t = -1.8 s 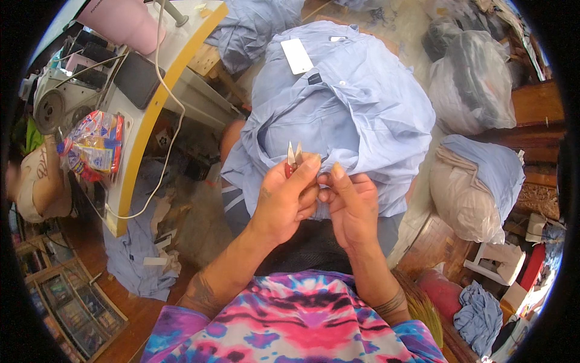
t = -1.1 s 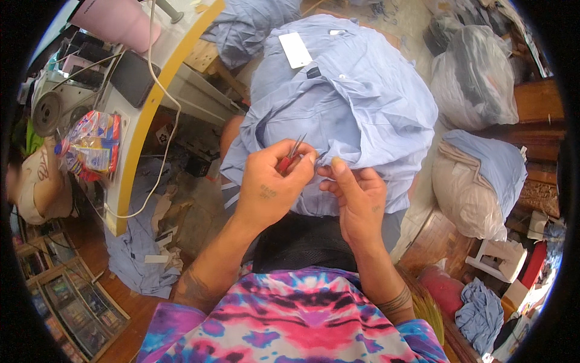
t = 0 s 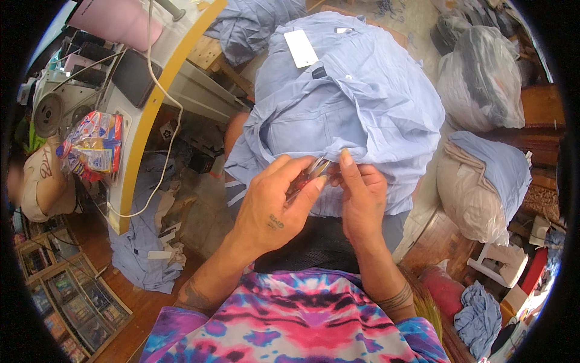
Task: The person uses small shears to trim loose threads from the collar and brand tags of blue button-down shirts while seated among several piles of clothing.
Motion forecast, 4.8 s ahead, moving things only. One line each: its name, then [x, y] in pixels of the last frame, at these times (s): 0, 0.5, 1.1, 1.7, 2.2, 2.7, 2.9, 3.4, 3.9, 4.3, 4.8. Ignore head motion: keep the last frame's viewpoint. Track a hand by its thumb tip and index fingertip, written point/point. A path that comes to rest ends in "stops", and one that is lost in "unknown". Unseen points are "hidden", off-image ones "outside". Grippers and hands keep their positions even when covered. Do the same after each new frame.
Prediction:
red-handled thread snips: [307, 177] [310, 171] [312, 167] [305, 155] [303, 147] [311, 174] [311, 172] [307, 171] [315, 170] [305, 165] [309, 169]
light blue button-down shirt with hang tag: [338, 123] [339, 122] [338, 121] [349, 115] [338, 121] [334, 121] [335, 123] [335, 123] [333, 121] [334, 122] [339, 125]
left hand: [320, 181]/[316, 163] [320, 178]/[319, 166] [320, 173]/[318, 163] [324, 155]/[319, 162] [319, 146]/[317, 159] [314, 181]/[314, 172] [316, 178]/[316, 170] [316, 174]/[313, 165] [320, 174]/[314, 170] [323, 169]/[316, 155] [322, 166]/[316, 163]

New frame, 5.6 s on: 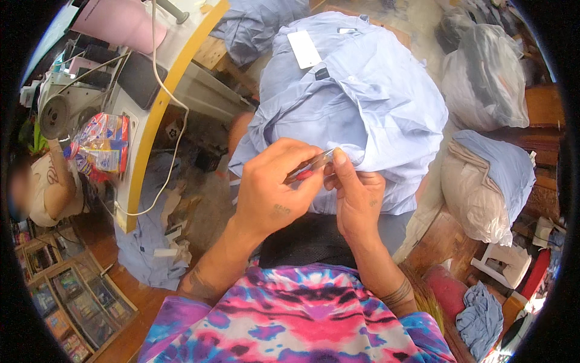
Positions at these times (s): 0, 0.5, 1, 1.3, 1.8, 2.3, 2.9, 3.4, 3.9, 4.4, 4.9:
red-handled thread snips: [308, 168] [303, 160] [308, 164] [312, 166] [314, 163] [308, 156] [302, 156] [300, 152] [295, 131] hidden hidden
light blue button-down shirt with hang tag: [342, 121] [343, 120] [339, 121] [337, 121] [348, 122] [351, 127] [362, 112] [357, 105] [355, 125] [383, 118] [378, 126]
left hand: [316, 163]/[316, 151] [321, 156]/[321, 150] [318, 170]/[316, 160] [322, 177]/[313, 158] [317, 175]/[315, 164] [311, 168]/[312, 161] [315, 158]/[316, 145] [317, 152]/[314, 142] [316, 132]/[310, 134] [295, 83]/[289, 82] [279, 97]/[278, 92]
right hand: [339, 156]/[329, 155] [350, 153]/[334, 157] [345, 148]/[332, 149] [343, 147]/[323, 143] [338, 149]/[321, 149] [331, 146]/[315, 150] [328, 133]/[318, 136] [335, 127]/[325, 134] [333, 132]/[324, 137] [328, 106]/[319, 118] [323, 115]/[324, 112]

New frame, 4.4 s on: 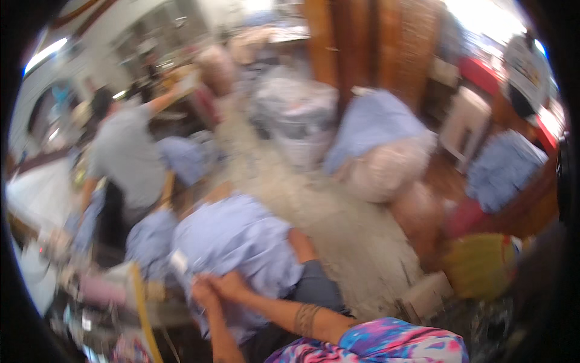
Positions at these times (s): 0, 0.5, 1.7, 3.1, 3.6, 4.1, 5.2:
red-handled thread snips: hidden hidden [210, 280] [201, 309] [206, 297] [196, 309] [171, 271]
light blue button-down shirt with hang tag: [237, 254] [249, 257] [217, 257] [204, 281] [208, 275] [220, 280] [220, 269]
left hand: [199, 276]/[200, 277] [203, 288]/[204, 286] [215, 276]/[217, 278] [207, 298]/[208, 297] [208, 292]/[214, 292] [204, 302]/[197, 302] [182, 268]/[171, 267]
right hand: [204, 276]/[216, 282] [213, 280]/[219, 277] [229, 267]/[226, 273] [218, 282]/[217, 286] [225, 269]/[225, 279] [245, 251]/[250, 251] [227, 260]/[230, 249]

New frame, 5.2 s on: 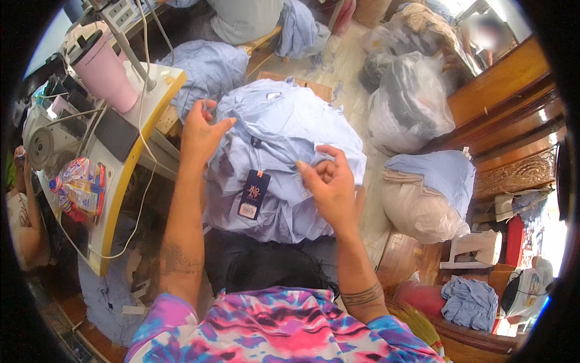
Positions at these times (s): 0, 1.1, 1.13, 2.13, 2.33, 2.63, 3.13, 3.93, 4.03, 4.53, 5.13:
red-handled thread snips: [208, 114] [259, 193] [259, 191] [276, 210] [280, 207] [278, 206] [292, 202] [287, 205] [287, 204] [286, 209] [273, 226]
left hand: [227, 121]/[211, 109] [276, 192]/[273, 191] [270, 194]/[272, 195] [267, 212]/[279, 215] [273, 210]/[284, 212] [274, 208]/[284, 211] [284, 209]/[298, 208] [278, 213]/[296, 214] [278, 213]/[296, 214] [274, 219]/[295, 219] [268, 210]/[286, 218]
right hand: [313, 167]/[320, 157] [295, 194]/[284, 198] [297, 194]/[286, 199] [297, 193]/[287, 199] [294, 191]/[282, 196] [291, 193]/[278, 194] [304, 180]/[291, 189] [304, 186]/[287, 200] [304, 187]/[287, 200] [302, 195]/[287, 209] [281, 201]/[277, 205]

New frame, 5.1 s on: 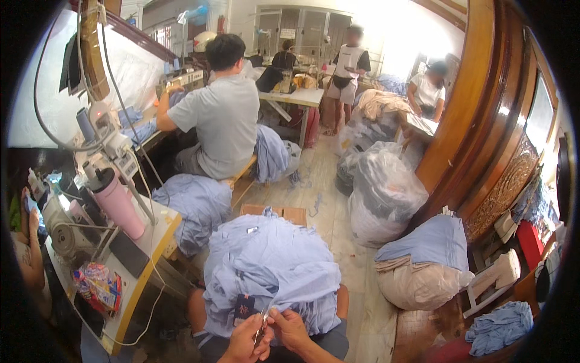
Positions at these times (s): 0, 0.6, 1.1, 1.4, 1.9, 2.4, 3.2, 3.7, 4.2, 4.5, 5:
red-handled thread snips: [262, 329] [267, 312] [273, 312] [256, 320] [271, 318] [276, 314] [278, 317] [273, 317] [273, 319] stops
left hand: [256, 317]/[272, 322] [259, 312]/[276, 316] [267, 317]/[277, 324] [252, 310]/[265, 316] [264, 316]/[276, 318] [269, 322]/[278, 320] [269, 322]/[284, 324] [264, 319]/[275, 320] [262, 317]/[276, 319] [261, 319]/[276, 320] [261, 316]/[277, 311]
right hand: [272, 311]/[269, 315] [279, 304]/[271, 310] [279, 312]/[277, 319] [281, 310]/[276, 312] [289, 302]/[282, 307] [288, 302]/[281, 309] [290, 304]/[279, 309] [285, 307]/[280, 312] [284, 311]/[282, 312] [285, 314]/[281, 315] [286, 319]/[279, 318]

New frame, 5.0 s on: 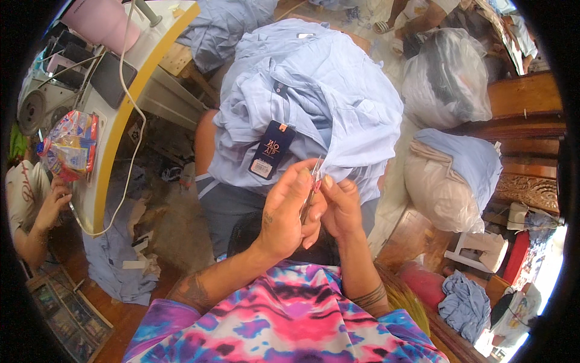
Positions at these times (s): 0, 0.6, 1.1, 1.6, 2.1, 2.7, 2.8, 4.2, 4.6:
red-handled thread snips: [313, 184] [311, 170] [318, 170] [316, 171] [316, 165] [305, 150] [302, 150] [351, 148] [426, 111]
light blue button-down shirt with hang tag: [306, 107] [304, 108] [303, 106] [298, 108] [297, 108] [296, 108] [295, 108] [281, 91] [360, 13]
left hand: [299, 170]/[321, 165] [291, 153]/[320, 157] [302, 158]/[323, 155] [297, 158]/[323, 158] [296, 152]/[326, 153] [284, 135]/[312, 145] [281, 133]/[310, 144] [347, 148]/[368, 136] [390, 94]/[426, 107]
right hand: [327, 180]/[317, 175] [329, 189]/[316, 174] [335, 149]/[338, 136] [330, 152]/[339, 144] [332, 153]/[334, 146] [331, 163]/[333, 151] [331, 166]/[331, 151] [296, 10]/[301, 5] unknown

